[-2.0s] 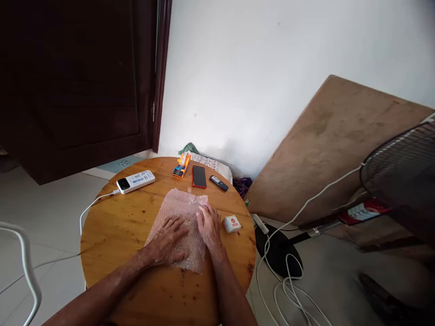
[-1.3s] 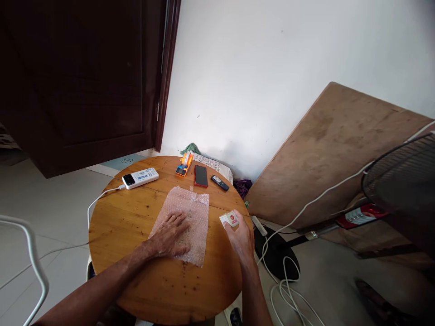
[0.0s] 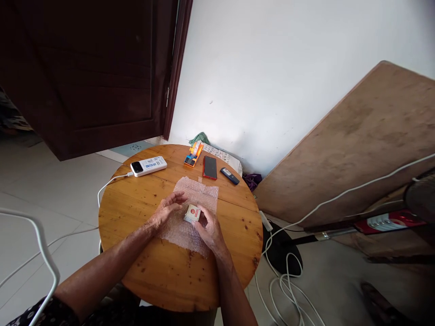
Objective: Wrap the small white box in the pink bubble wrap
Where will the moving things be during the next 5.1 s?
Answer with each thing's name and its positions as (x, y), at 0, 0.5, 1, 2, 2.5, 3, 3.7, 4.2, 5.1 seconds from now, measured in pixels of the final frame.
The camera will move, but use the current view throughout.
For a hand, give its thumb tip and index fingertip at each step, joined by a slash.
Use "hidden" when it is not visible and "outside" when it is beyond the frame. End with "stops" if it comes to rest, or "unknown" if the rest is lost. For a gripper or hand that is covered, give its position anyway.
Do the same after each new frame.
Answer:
pink bubble wrap sheet: (190, 214) (190, 214) (190, 214) (190, 214) (193, 203) (194, 202) (194, 203) (193, 205) (191, 202)
left hand: (182, 207)/(185, 194) (183, 207)/(185, 196) (183, 208)/(187, 199) (168, 233)/(172, 238) (179, 214)/(182, 218) (185, 214)/(186, 203) (190, 212)/(186, 214) (188, 213)/(188, 212) (190, 211)/(189, 211)
right hand: (196, 221)/(195, 205) (194, 221)/(194, 205) (192, 221)/(193, 205) (206, 213)/(205, 206) (196, 231)/(197, 216) (203, 216)/(198, 220) (204, 215)/(202, 220) (203, 216)/(203, 223) (195, 221)/(191, 215)

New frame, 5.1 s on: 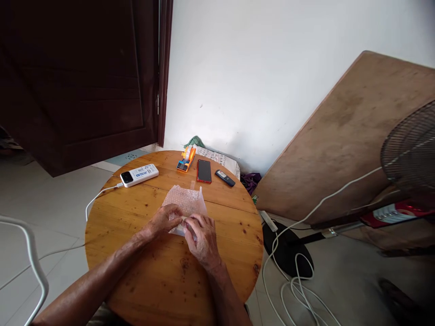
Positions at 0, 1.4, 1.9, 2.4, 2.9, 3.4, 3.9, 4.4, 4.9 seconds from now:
left hand: (183, 218)/(182, 218) (162, 216)/(157, 215) (159, 214)/(158, 216) (164, 216)/(158, 219) (177, 216)/(171, 218) (182, 219)/(180, 225) (179, 226)/(183, 232) stops

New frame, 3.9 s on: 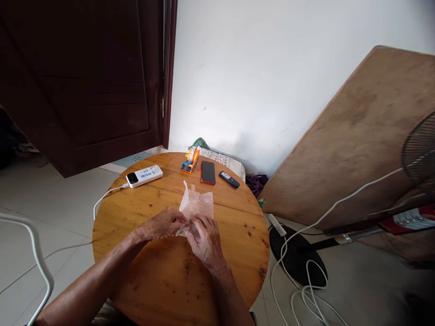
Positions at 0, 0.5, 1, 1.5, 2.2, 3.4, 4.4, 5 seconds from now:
right hand: (189, 230)/(188, 222) (191, 231)/(190, 218) (194, 234)/(190, 218) (195, 233)/(191, 219) (201, 228)/(198, 216) (200, 225)/(202, 231) (196, 221)/(200, 210) (193, 216)/(193, 208)

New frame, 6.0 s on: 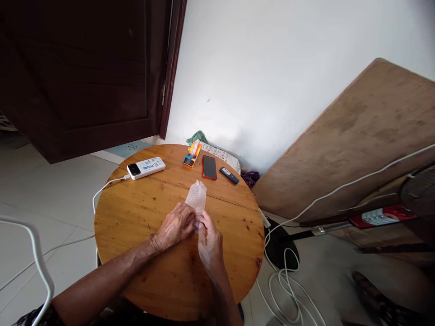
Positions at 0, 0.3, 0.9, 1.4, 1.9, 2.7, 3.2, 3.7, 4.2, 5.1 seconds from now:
right hand: (201, 223)/(199, 209) (198, 223)/(195, 207) (201, 227)/(202, 205) (206, 209)/(196, 196) (194, 204)/(190, 209) (203, 224)/(193, 219) (205, 199)/(203, 197) (197, 198)/(202, 203) (198, 199)/(199, 203) (204, 193)/(201, 200)

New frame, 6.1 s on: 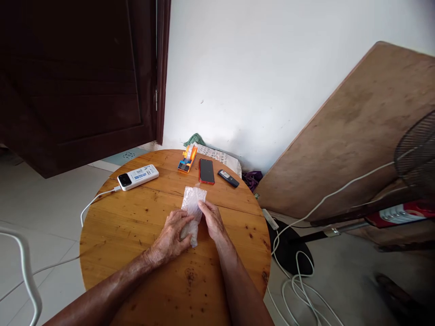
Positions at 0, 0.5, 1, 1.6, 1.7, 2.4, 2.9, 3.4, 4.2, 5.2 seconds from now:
pink bubble wrap sheet: (192, 215) (191, 214) (190, 214) (192, 213) (192, 213) (191, 217) (188, 235) (185, 242) (188, 231) (189, 233)
left hand: (187, 234)/(195, 218) (187, 234)/(193, 217) (188, 234)/(193, 219) (187, 233)/(192, 219) (188, 233)/(192, 220) (186, 232)/(187, 219) (190, 237)/(189, 224) (185, 249)/(188, 233) (186, 230)/(186, 227) (186, 242)/(195, 225)
right hand: (198, 202)/(197, 208) (198, 201)/(199, 211) (196, 203)/(195, 210) (197, 203)/(199, 210) (197, 203)/(199, 209) (194, 213)/(194, 212) (197, 241)/(189, 238) (197, 250)/(187, 244) (187, 241)/(189, 225) (194, 234)/(191, 229)

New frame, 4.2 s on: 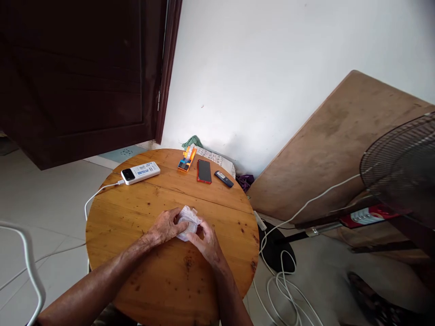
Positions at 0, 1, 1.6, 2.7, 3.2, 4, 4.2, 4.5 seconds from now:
left hand: (186, 223)/(185, 221) (187, 232)/(194, 218) (185, 233)/(192, 222) (187, 226)/(187, 222) (185, 224)/(187, 219) (184, 221)/(185, 219) (184, 219)/(184, 217) (183, 217)/(182, 216)
right hand: (187, 232)/(189, 218) (194, 226)/(191, 222) (197, 223)/(191, 223) (193, 224)/(186, 220) (192, 227)/(183, 220) (189, 228)/(182, 221) (187, 229)/(181, 221) (186, 231)/(181, 221)

